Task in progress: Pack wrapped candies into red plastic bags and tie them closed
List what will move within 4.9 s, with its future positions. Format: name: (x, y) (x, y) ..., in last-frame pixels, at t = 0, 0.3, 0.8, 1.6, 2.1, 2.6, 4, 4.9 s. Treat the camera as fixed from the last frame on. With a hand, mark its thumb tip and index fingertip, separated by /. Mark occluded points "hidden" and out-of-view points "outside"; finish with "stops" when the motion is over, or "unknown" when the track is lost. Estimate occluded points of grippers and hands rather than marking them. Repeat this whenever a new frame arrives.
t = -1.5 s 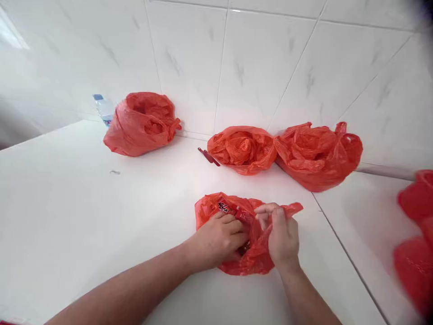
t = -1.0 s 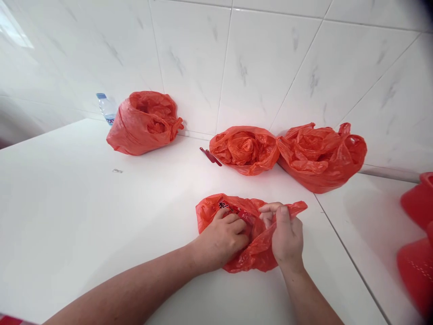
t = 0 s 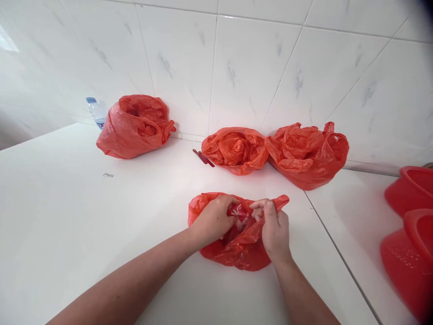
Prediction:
red plastic bag with candies: (235, 237) (233, 238) (230, 239) (237, 238) (238, 238) (235, 233) (248, 207) (238, 212)
red and white candy packet: (239, 213) (233, 212) (229, 212) (233, 222) (237, 219) hidden hidden hidden
left hand: (232, 219)/(238, 213) (227, 215)/(226, 204) (229, 220)/(232, 201) (235, 231)/(243, 217) (228, 215)/(233, 209) (193, 204)/(201, 185) (246, 151)/(244, 146) (232, 191)/(231, 174)
right hand: (269, 201)/(251, 207) (250, 204)/(245, 206) (237, 217)/(233, 205) (272, 200)/(257, 208) (276, 202)/(257, 206) (278, 197)/(263, 203) (253, 164)/(241, 152) (243, 184)/(241, 188)

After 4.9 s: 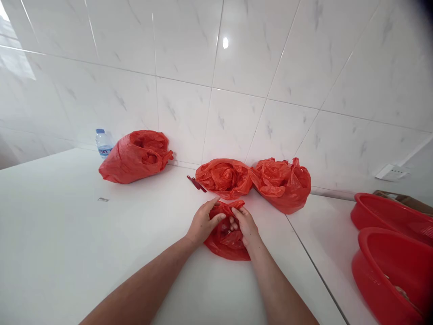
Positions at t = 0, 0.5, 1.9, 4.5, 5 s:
red plastic bag with candies: (228, 235) (227, 237) (233, 224) hidden hidden
left hand: (223, 215)/(222, 199) (216, 215)/(219, 214) (203, 204)/(203, 208) unknown
right hand: (232, 207)/(231, 212) (236, 210)/(226, 217) (256, 212)/(260, 205) (249, 254)/(244, 241) (302, 251)/(295, 239)

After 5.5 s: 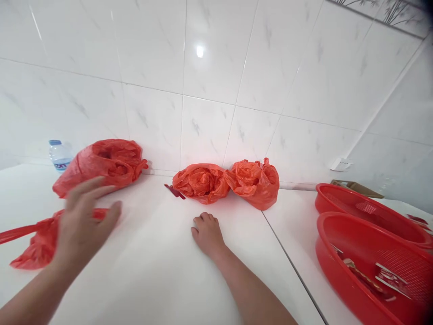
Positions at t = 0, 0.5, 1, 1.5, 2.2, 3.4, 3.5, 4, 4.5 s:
thin red plastic bag: (248, 174) (248, 174) (244, 173) (254, 161) (215, 225) (197, 231) (199, 228) (211, 228) (224, 221)
left hand: (133, 202)/(131, 191) (196, 217)/(203, 212) (194, 217)/(200, 212) (196, 217)/(200, 210) (196, 219)/(201, 216) (178, 208)/(176, 206) (176, 208)/(174, 206) (177, 209)/(174, 207) (183, 206)/(183, 207)
right hand: (196, 229)/(194, 225) (204, 220)/(200, 221) (250, 178)/(245, 163) (259, 160)/(258, 160) (238, 222)/(237, 218) (225, 243)/(213, 233) (229, 240)/(218, 234) (241, 221)/(245, 212) (249, 223)/(248, 216)

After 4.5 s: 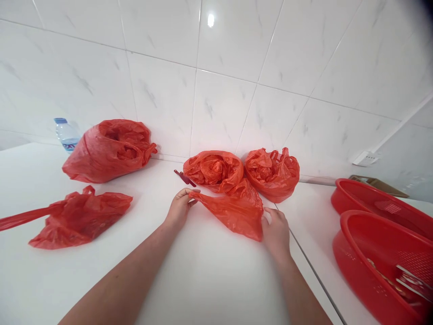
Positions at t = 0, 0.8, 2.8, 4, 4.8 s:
thin red plastic bag: (235, 211) (240, 218) (229, 220) (230, 245) (230, 230)
left hand: (196, 195)/(195, 196) (247, 258)/(249, 256) (243, 241)/(253, 250) (221, 252)/(237, 232) (227, 230)/(229, 223)
right hand: (264, 216)/(262, 208) (236, 234)/(239, 238) (231, 230)/(227, 232) (248, 232)/(241, 218) (251, 216)/(248, 212)

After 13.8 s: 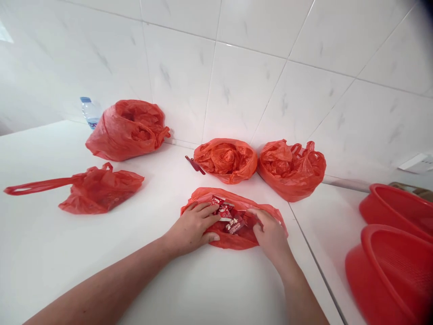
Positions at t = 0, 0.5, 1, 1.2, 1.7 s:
left hand: (219, 237)/(225, 219) (218, 229)/(218, 223) (220, 231)/(224, 214) (214, 221)/(219, 217) (209, 216)/(214, 217)
right hand: (259, 223)/(247, 210) (242, 220)/(237, 215) (233, 224)/(232, 211) (248, 218)/(245, 211) (237, 227)/(244, 234)

